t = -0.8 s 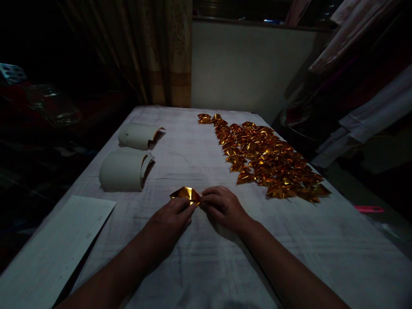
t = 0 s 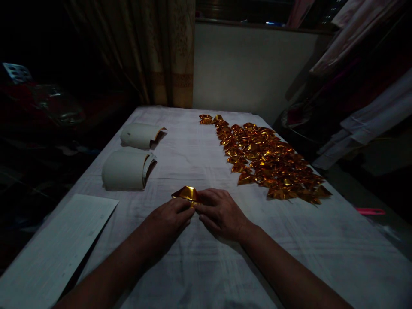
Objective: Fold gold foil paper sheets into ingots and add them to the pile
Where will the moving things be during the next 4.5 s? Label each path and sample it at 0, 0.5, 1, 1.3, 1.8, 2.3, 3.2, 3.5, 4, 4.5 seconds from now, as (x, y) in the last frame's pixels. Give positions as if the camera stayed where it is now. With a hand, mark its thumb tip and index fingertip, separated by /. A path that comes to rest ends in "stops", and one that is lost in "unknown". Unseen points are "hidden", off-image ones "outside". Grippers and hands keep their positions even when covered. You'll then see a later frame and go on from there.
left hand: (190, 217)/(199, 213) (188, 221)/(189, 227) (171, 204)/(171, 203) (173, 205)/(175, 205) (176, 210)/(177, 206) (177, 214)/(181, 209) (176, 209)/(186, 205) (177, 205)/(177, 206) (177, 195)/(175, 199) (176, 196)/(174, 200)
right hand: (201, 215)/(193, 208) (204, 212)/(197, 207) (200, 209)/(194, 203) (196, 207)/(194, 203) (195, 207)/(190, 205) (190, 213)/(189, 208) (192, 206)/(188, 202) (195, 203)/(191, 202) (196, 195)/(196, 199) (194, 196)/(190, 190)

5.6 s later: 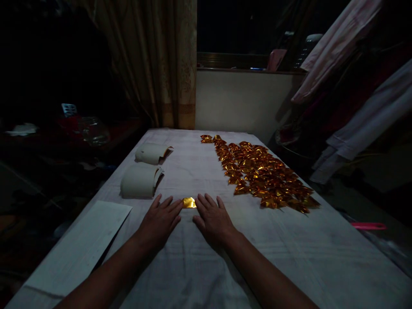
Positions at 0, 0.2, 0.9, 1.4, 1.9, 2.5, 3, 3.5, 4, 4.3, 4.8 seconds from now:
gold foil paper ingot: (189, 203) (190, 203) (199, 198) (197, 199) (198, 198) (195, 198) (199, 199) stops
left hand: (179, 215)/(186, 204) (181, 209)/(185, 207) (190, 196)/(192, 192) (191, 196)/(190, 199) (198, 199)/(191, 198) (193, 199)/(190, 198) (196, 201)/(190, 198) (190, 200)/(189, 198) (189, 198)/(185, 196) (191, 200)/(189, 198) (191, 200)/(189, 201)
right hand: (193, 217)/(193, 201) (195, 214)/(194, 202) (208, 193)/(208, 195) (195, 213)/(197, 196) (200, 211)/(203, 194) (198, 214)/(198, 195) (199, 218)/(200, 200) (204, 212)/(203, 199) (206, 210)/(203, 199) (207, 210)/(203, 199) (210, 201)/(206, 191)

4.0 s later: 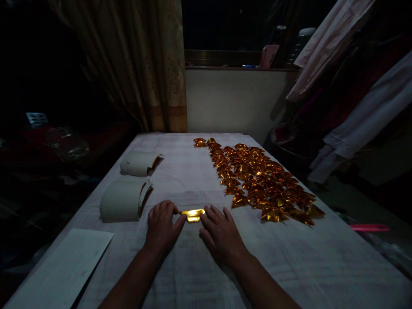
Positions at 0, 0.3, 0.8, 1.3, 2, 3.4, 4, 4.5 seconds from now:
gold foil paper ingot: (192, 215) (193, 215) (195, 217) (189, 188) (186, 182) (187, 186) stops
left hand: (182, 215)/(178, 213) (184, 217)/(182, 215) (184, 218)/(182, 220) (182, 188)/(180, 191) (182, 189)/(181, 185) (177, 187)/(178, 192) stops
right hand: (202, 229)/(198, 215) (202, 229)/(198, 215) (206, 219)/(201, 206) (196, 189)/(192, 192) (195, 189)/(190, 185) (196, 186)/(191, 186) stops

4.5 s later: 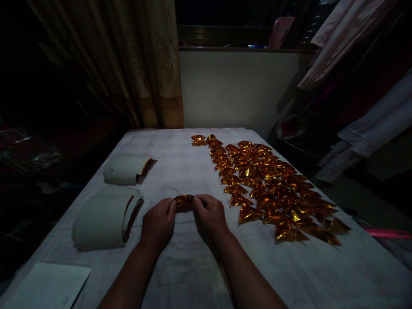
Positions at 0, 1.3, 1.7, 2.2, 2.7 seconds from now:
gold foil paper ingot: (184, 203) (208, 145) (208, 144) (212, 144) (212, 144)
left hand: (174, 201)/(177, 206) (161, 192)/(168, 204) stops
right hand: (196, 198)/(189, 199) (207, 146)/(210, 148) (207, 145)/(210, 147) (199, 156)/(200, 158) (190, 184)/(191, 188)

